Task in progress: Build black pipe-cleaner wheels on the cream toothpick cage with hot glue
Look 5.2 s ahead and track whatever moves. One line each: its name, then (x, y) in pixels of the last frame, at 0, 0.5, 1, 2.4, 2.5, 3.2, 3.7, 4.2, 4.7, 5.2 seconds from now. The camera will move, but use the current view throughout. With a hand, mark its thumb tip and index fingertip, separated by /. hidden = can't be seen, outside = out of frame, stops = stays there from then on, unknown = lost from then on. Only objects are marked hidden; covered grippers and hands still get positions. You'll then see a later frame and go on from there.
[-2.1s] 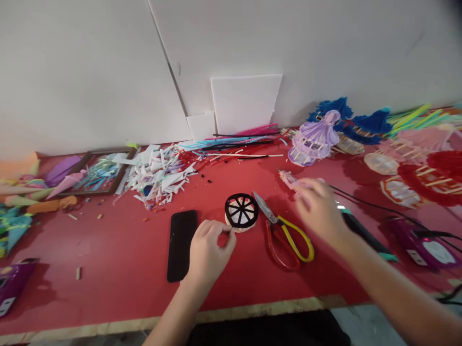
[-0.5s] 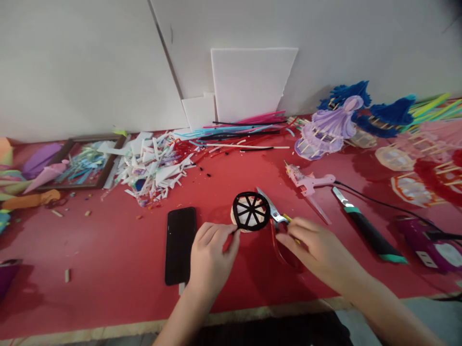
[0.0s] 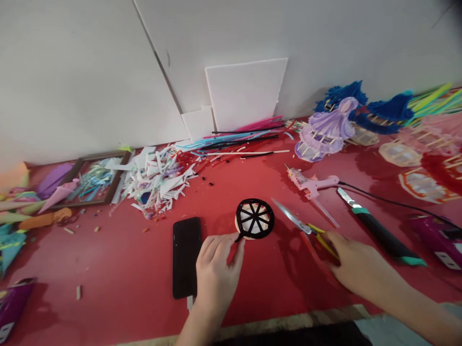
red and yellow handled scissors: (312, 234) (329, 289) (309, 283) (303, 277) (306, 276) (300, 231) (312, 240) stops
short black pipe cleaner piece: (238, 238) (239, 236) (241, 237) (234, 236) (224, 230) hidden hidden hidden hidden hidden
left hand: (238, 239)/(239, 237) (237, 239)/(239, 237) (239, 240)/(241, 239) (229, 235)/(232, 239) (220, 231)/(223, 233) (236, 224)/(245, 215) (245, 225)/(247, 223) (248, 225)/(250, 223) (247, 226)/(251, 225) (250, 226)/(250, 229)
right hand: (325, 256)/(321, 249) (325, 305)/(345, 318) (297, 298)/(329, 307) (291, 292)/(318, 291) (294, 290)/(320, 288) (299, 228)/(297, 227) (258, 233)/(252, 224) (264, 228)/(252, 223) (259, 230)/(254, 228) (257, 232)/(255, 233)

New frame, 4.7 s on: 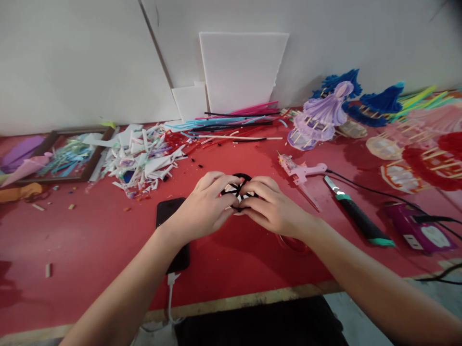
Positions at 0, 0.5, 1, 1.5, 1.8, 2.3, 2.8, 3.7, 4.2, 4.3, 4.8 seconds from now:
cream toothpick cage with black wheel: (239, 192) (237, 194) (237, 195) (237, 194) (236, 194) (239, 196) (239, 198) (240, 210) (239, 213) (240, 214) (243, 216)
left hand: (233, 207)/(237, 206) (236, 206)/(236, 209) (233, 209)/(237, 212) (234, 210)/(235, 213) (232, 207)/(235, 212) (234, 213)/(238, 209) (234, 215)/(237, 196) (226, 188)/(225, 193) (232, 193)/(233, 198) (232, 194)/(234, 199) (236, 196)/(235, 201)
right hand: (244, 210)/(239, 208) (243, 212)/(240, 213) (245, 214)/(241, 214) (242, 214)/(241, 214) (243, 213)/(240, 216) (250, 211)/(245, 207) (251, 216)/(243, 210) (244, 188)/(241, 191) (238, 194)/(232, 194) (239, 195)/(233, 195) (241, 195)/(241, 197)

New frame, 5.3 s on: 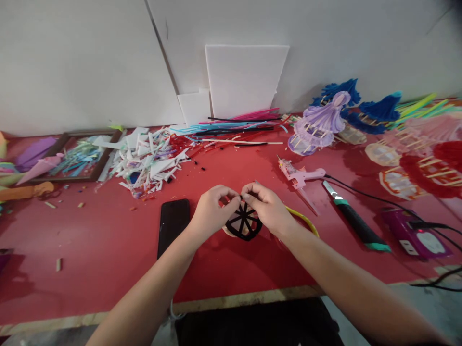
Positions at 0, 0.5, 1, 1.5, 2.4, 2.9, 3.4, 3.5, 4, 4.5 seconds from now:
cream toothpick cage with black wheel: (243, 219) (245, 219) (244, 217) (248, 224) (239, 204) (240, 203) (237, 201) (238, 203) (234, 195) (235, 200)
red and yellow handled scissors: (295, 225) (295, 225) (295, 225) (295, 225) (295, 225) (295, 225) (276, 211) (276, 212) (248, 172) (242, 160)
left hand: (237, 199)/(238, 202) (234, 195)/(235, 199) (222, 215)/(222, 218) (240, 215)/(233, 221) (235, 218)/(237, 214) (239, 220)/(243, 218) (240, 227)/(239, 206) (240, 226)/(234, 197) (235, 212)/(222, 180) (233, 217)/(227, 184)
right hand: (242, 195)/(243, 198) (250, 161)/(252, 177) (241, 191)/(241, 193) (256, 206)/(259, 216) (258, 209)/(253, 206) (251, 218)/(248, 218) (273, 217)/(270, 205) (272, 216)/(270, 207) (242, 175)/(240, 167) unknown

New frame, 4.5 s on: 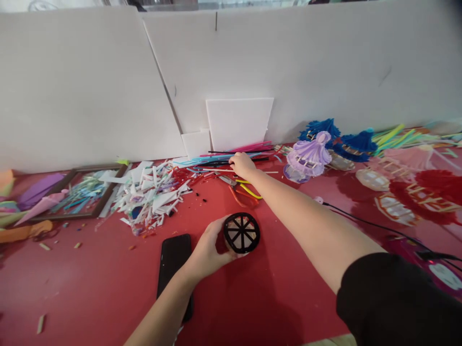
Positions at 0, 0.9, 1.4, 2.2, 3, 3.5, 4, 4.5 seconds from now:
cream toothpick cage with black wheel: (241, 234) (245, 238) (246, 243) (248, 242) (249, 244) (249, 243) (248, 244) (249, 248)
long black pipe cleaner: hidden (271, 220) (265, 246) (277, 247) (267, 257) (270, 256) (308, 255) (304, 240)
left hand: (240, 253)/(231, 216) (252, 263)/(242, 246) (240, 247)/(242, 248) (247, 260)/(246, 249) (251, 260)/(248, 252) (253, 260)/(245, 242) (251, 254)/(241, 241) (254, 264)/(244, 243)

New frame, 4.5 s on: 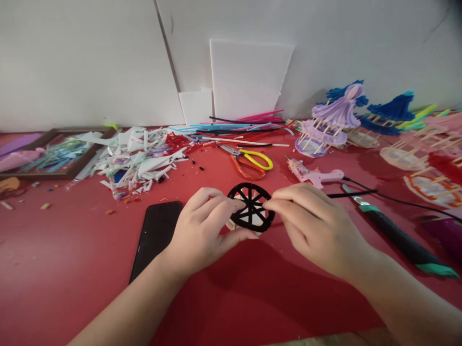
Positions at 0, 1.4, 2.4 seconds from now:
cream toothpick cage with black wheel: (250, 209) (262, 238) (251, 196)
long black pipe cleaner: (328, 196) (298, 212) (328, 201)
left hand: (255, 230)/(243, 205) (250, 220)/(258, 221) (247, 217)/(244, 217)
right hand: (286, 206)/(268, 205) (276, 220)/(265, 219) (273, 229)/(261, 229)

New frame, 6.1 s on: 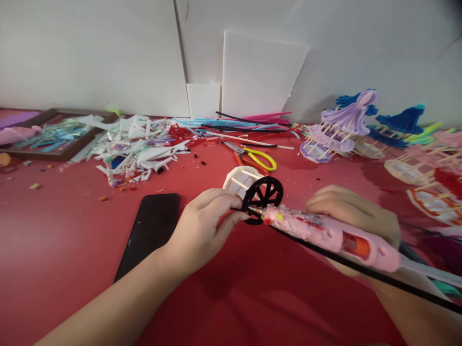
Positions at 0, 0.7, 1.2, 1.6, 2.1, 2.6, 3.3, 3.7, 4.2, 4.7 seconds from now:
cream toothpick cage with black wheel: (253, 193) (253, 193) (254, 194) (254, 194) (252, 193) (246, 186) (245, 184) (253, 189) (258, 196) (257, 195)
pink hot glue gun: (327, 233) (331, 228) (340, 224) (349, 216) (352, 213) (319, 177) (316, 189) stops
long black pipe cleaner: (346, 263) (351, 251) (351, 248) (353, 243) (352, 241) (337, 225) (270, 227) (266, 232) (284, 215) (303, 221)
left hand: (243, 212)/(241, 209) (247, 215)/(243, 212) (247, 215)/(243, 212) (247, 214)/(244, 212) (244, 212)/(241, 210) (231, 200)/(231, 200) (237, 202)/(234, 202) (246, 218)/(250, 216) (249, 222)/(253, 224) (251, 221)/(252, 224)
right hand: (318, 228)/(310, 220) (320, 221)/(317, 223) (322, 219)/(328, 218) (324, 211)/(338, 219) (332, 208)/(347, 220) (324, 187)/(318, 175) (278, 230)/(265, 228) (285, 237)/(267, 235) (292, 216)/(292, 217) (284, 213)/(290, 218)

